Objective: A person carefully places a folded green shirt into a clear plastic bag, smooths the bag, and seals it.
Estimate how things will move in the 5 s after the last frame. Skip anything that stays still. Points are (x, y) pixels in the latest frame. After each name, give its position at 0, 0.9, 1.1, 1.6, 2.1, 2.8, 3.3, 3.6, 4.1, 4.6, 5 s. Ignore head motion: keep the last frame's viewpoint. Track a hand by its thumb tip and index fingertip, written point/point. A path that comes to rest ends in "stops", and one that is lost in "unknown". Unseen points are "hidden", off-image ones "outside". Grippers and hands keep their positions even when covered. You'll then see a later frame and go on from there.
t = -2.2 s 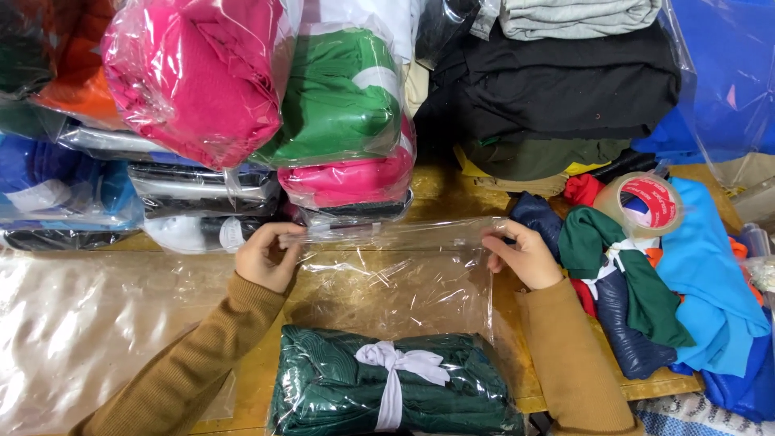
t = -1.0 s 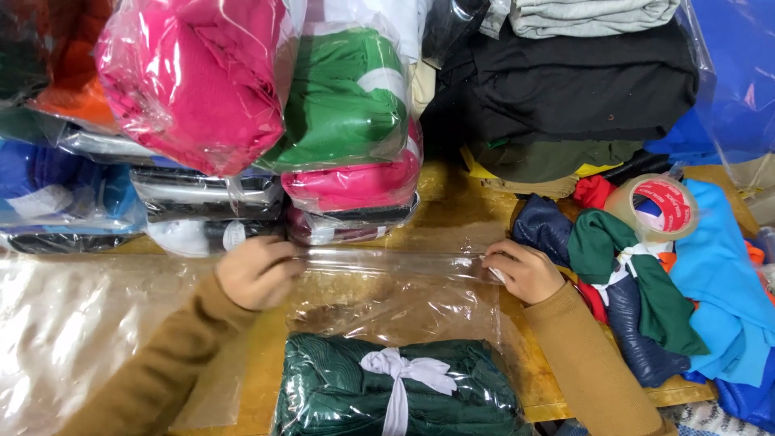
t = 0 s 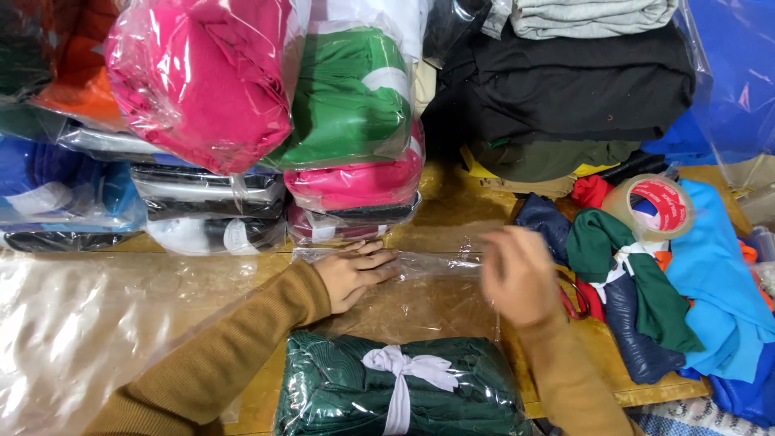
left hand: (373, 284)/(400, 272) (359, 268)/(377, 254) (391, 296)/(404, 262) (370, 270)/(370, 264) (359, 270)/(378, 264) (377, 292)/(383, 257) (381, 298)/(377, 268) (378, 295)/(390, 264) stops
right hand: (486, 248)/(479, 239) (436, 269)/(427, 239) (435, 270)/(427, 240) (437, 270)/(427, 237) (430, 276)/(440, 236) (379, 327)/(382, 285) (412, 317)/(392, 283) (414, 320)/(393, 275) (412, 310)/(390, 279) (412, 314)/(406, 260) (411, 314)/(406, 259)

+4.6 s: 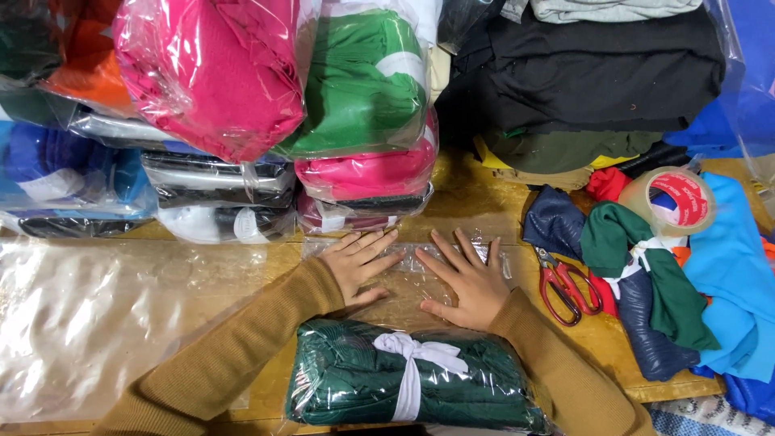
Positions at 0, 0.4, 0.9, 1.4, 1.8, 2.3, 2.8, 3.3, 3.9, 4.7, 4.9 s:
small piece of clear tape: hidden hidden hidden hidden hidden hidden hidden hidden hidden (676, 222) (526, 235)
left hand: (388, 291)/(400, 255) (388, 291)/(400, 255) (386, 291)/(398, 255) (388, 292)/(398, 256) (384, 292)/(395, 255) (389, 318)/(397, 255) stops
right hand: (421, 306)/(415, 252) (420, 306)/(415, 251) (443, 281)/(431, 246) (420, 277)/(413, 234) (419, 283)/(410, 244) (409, 314)/(410, 240) (411, 315)/(411, 242) (412, 305)/(414, 242) (430, 286)/(431, 232) (687, 228)/(685, 229) (542, 240)/(535, 245)

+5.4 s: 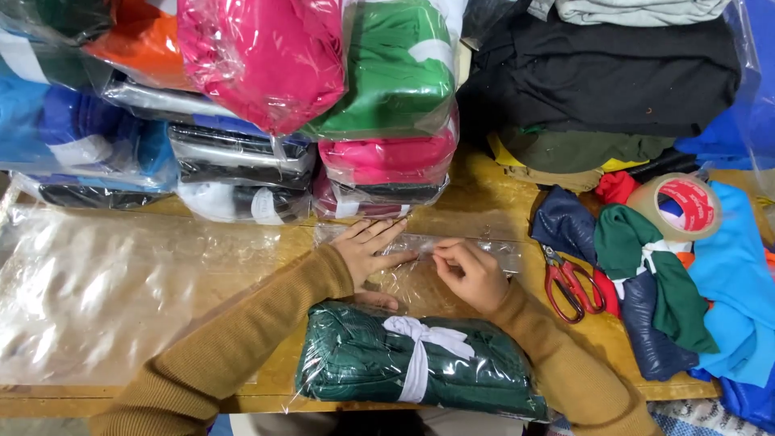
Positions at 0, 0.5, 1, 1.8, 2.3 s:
left hand: (396, 307)/(413, 256) (396, 311)/(412, 252) (395, 312)/(412, 249) (395, 310)/(410, 247) (397, 309)/(405, 235)
right hand: (433, 253)/(435, 254) (431, 263)/(436, 267) (421, 264)/(429, 273) (425, 284)/(414, 264) (423, 280)/(416, 235)

